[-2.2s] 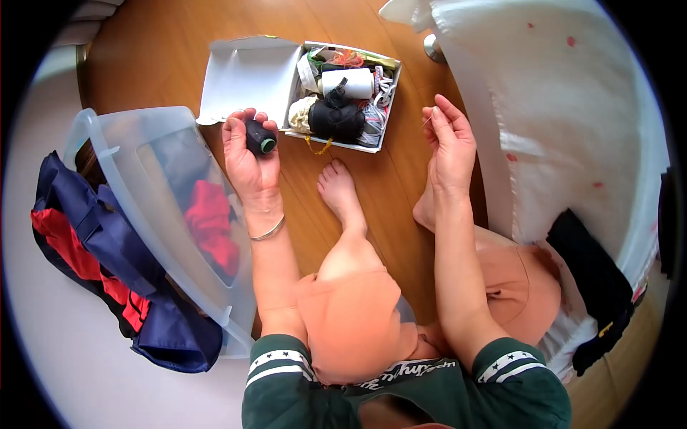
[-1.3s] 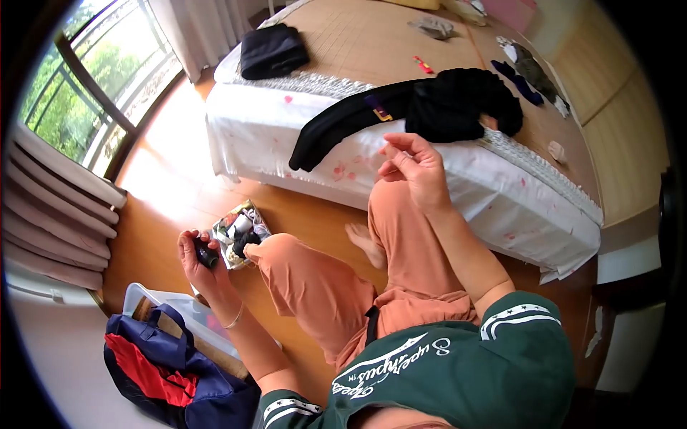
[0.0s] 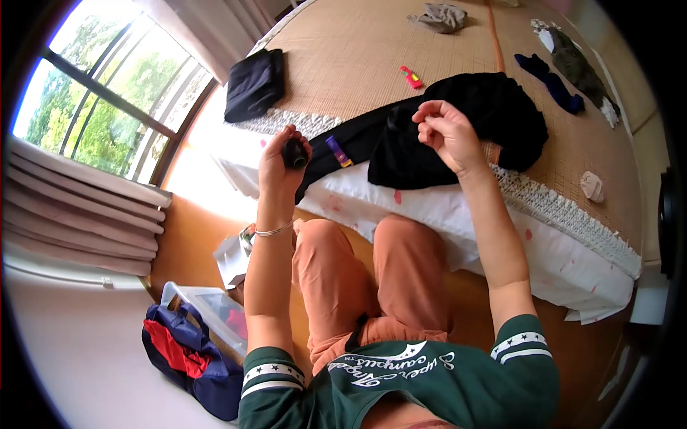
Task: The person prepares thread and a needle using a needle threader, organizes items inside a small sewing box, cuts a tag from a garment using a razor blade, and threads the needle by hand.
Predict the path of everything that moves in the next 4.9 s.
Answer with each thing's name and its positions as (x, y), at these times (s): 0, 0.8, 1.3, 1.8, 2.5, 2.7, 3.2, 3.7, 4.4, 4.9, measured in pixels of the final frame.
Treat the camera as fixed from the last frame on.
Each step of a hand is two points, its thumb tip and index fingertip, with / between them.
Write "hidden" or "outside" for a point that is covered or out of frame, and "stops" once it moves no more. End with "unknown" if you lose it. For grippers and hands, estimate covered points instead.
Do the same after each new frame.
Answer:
black thread spool: (294, 153) (327, 112) (271, 157) (267, 187) (273, 203) (273, 207) hidden hidden (289, 223) (300, 221)
left hand: (286, 129)/(290, 129) (318, 91)/(323, 90) (254, 140)/(261, 139) (252, 173)/(256, 171) (263, 188)/(265, 188) (265, 191)/(265, 192) (275, 200)/(275, 202) (291, 204)/(288, 205) (274, 209)/(280, 209) (283, 208)/(288, 207)
right hand: (429, 118)/(424, 110) (368, 80)/(367, 84) (284, 153)/(289, 148) (281, 183)/(281, 178) (282, 196)/(283, 193) (281, 201)/(284, 199) (292, 210)/(291, 209) (304, 217)/(303, 214) (306, 220)/(305, 216) (344, 194)/(332, 182)

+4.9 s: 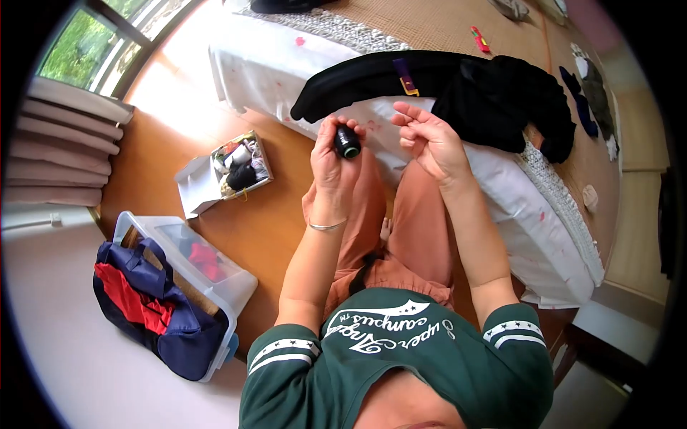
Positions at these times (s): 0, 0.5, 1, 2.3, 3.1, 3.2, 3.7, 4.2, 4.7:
black thread spool: (347, 142) (359, 135) (357, 142) (360, 142) (410, 147) (409, 150) (398, 150) (405, 153) (426, 159)
sewing needle: hidden (454, 115) (518, 86) (505, 79) hidden hidden hidden hidden hidden
left hand: (326, 120)/(334, 121) (340, 111)/(347, 112) (340, 121)/(346, 118) (343, 119)/(350, 119) (391, 121)/(400, 124) (391, 123)/(399, 126) (380, 123)/(388, 126) (386, 130)/(394, 133) (372, 144)/(381, 146)
right hand: (414, 124)/(399, 106) (456, 118)/(450, 103) (526, 81)/(526, 78) (524, 67)/(516, 68) (417, 159)/(426, 137) (416, 161)/(423, 144) (415, 164)/(417, 148) (407, 168)/(415, 146) (437, 175)/(441, 151)

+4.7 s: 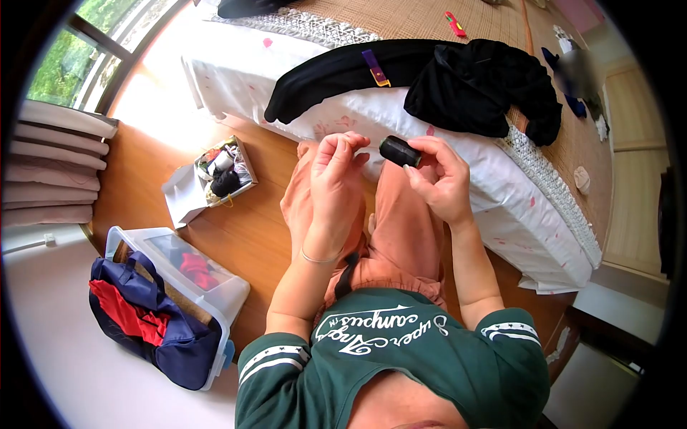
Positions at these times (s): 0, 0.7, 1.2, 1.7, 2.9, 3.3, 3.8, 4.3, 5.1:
black thread spool: (399, 151) (400, 175) (395, 194) (396, 188) (389, 188) (385, 191) (338, 182) (330, 177) (343, 172)
left hand: (340, 140)/(350, 142) (362, 129)/(366, 137) (336, 132)/(341, 138) (384, 199)/(389, 175) (393, 197)/(385, 176) (391, 200)/(384, 179) (341, 191)/(332, 175) (332, 183)/(324, 167) (339, 179)/(340, 170)
right hand: (413, 167)/(415, 142) (409, 186)/(410, 166) (411, 205)/(407, 183) (410, 204)/(407, 179) (409, 186)/(409, 188) (410, 170)/(407, 175) (426, 178)/(425, 183) (431, 189)/(439, 195) (438, 216)/(437, 224)

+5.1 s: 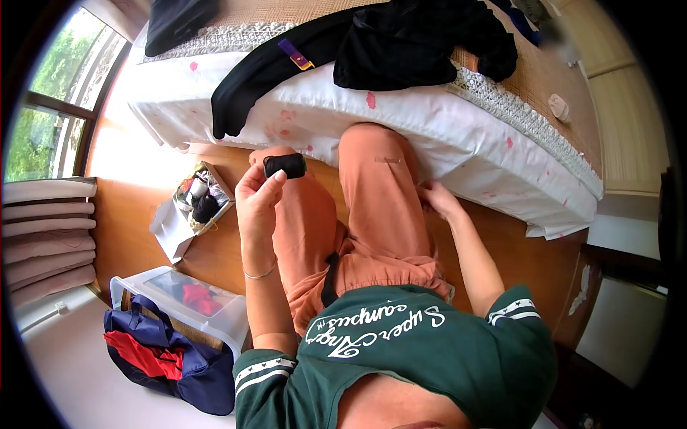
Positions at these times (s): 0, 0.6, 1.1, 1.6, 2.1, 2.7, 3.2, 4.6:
black thread spool: (284, 166) (353, 159) (402, 133) (405, 124) (478, 119) (534, 89) (540, 81) (520, 81)
left hand: (281, 174)/(281, 165) (346, 163)/(351, 156) (288, 149)/(322, 144) (368, 198)/(369, 201) (324, 157)/(336, 165) (458, 42)/(453, 57) (500, 54)/(495, 58) outside
right hand: (412, 184)/(415, 193) (370, 182)/(367, 136) (422, 123)/(395, 128) (415, 124)/(403, 115) (501, 120)/(478, 103) (534, 95)/(545, 86) (539, 88)/(547, 76) (413, 14)/(413, 12)

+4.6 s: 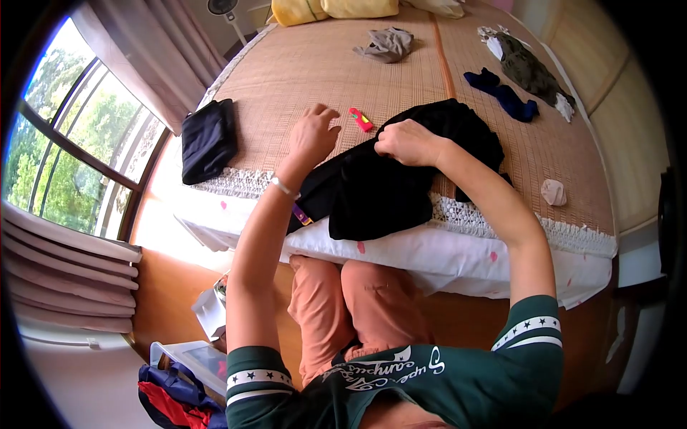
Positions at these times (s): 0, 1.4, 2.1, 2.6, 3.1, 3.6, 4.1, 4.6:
red needle threader: (361, 119) (331, 269) (353, 280) (352, 280) (351, 278) (350, 281) stops
sewing needle: hidden (373, 260) (357, 278) stops
left hand: (338, 127)/(334, 116) (318, 278)/(333, 247) (350, 302)/(351, 272) (339, 296)/(349, 270) (337, 292)/(348, 267) (339, 294)/(352, 281) (341, 296)/(353, 286) (342, 295)/(351, 291)
right hand: (392, 153)/(391, 151) (383, 253)/(380, 254) (374, 268)/(367, 268) (375, 264)/(371, 264) (364, 269)/(363, 265) (362, 269)/(361, 267) (358, 276)/(358, 276) (358, 277)/(358, 277)

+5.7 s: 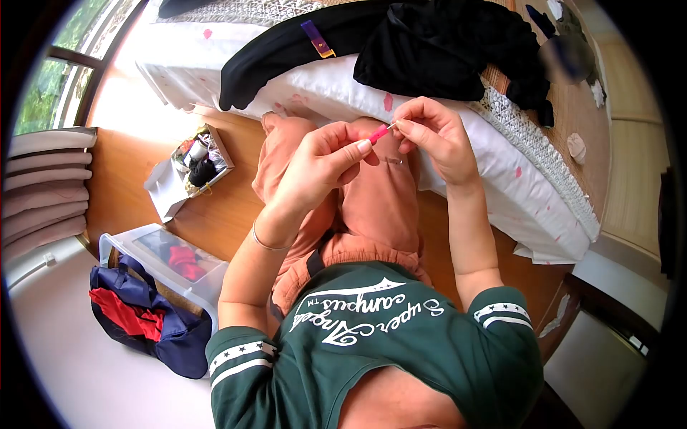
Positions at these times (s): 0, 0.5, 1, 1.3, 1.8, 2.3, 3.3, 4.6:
black thread spool: (544, 114) (544, 114) (551, 117) (559, 117) (556, 25) outside outside outside
red needle threader: (377, 135) (377, 129) (388, 126) (383, 126) (340, 124) (258, 133) (271, 120) (274, 117)
sewing needle: (391, 127) (395, 118) (403, 114) (399, 113) (355, 109) (331, 105) (285, 100) (285, 96)
left hand: (368, 142)/(376, 146) (368, 137)/(374, 139) (380, 133)/(386, 135) (374, 132)/(381, 133) (330, 133)/(339, 131) (251, 144)/(258, 142) (262, 130)/(272, 129) (262, 127)/(273, 125)
right hand: (403, 122)/(398, 121) (461, 169)/(460, 161) (554, 135)/(565, 129) (555, 119)/(565, 112) (574, 52)/(555, 7) outside (419, 77)/(418, 73) (409, 9)/(405, 13)

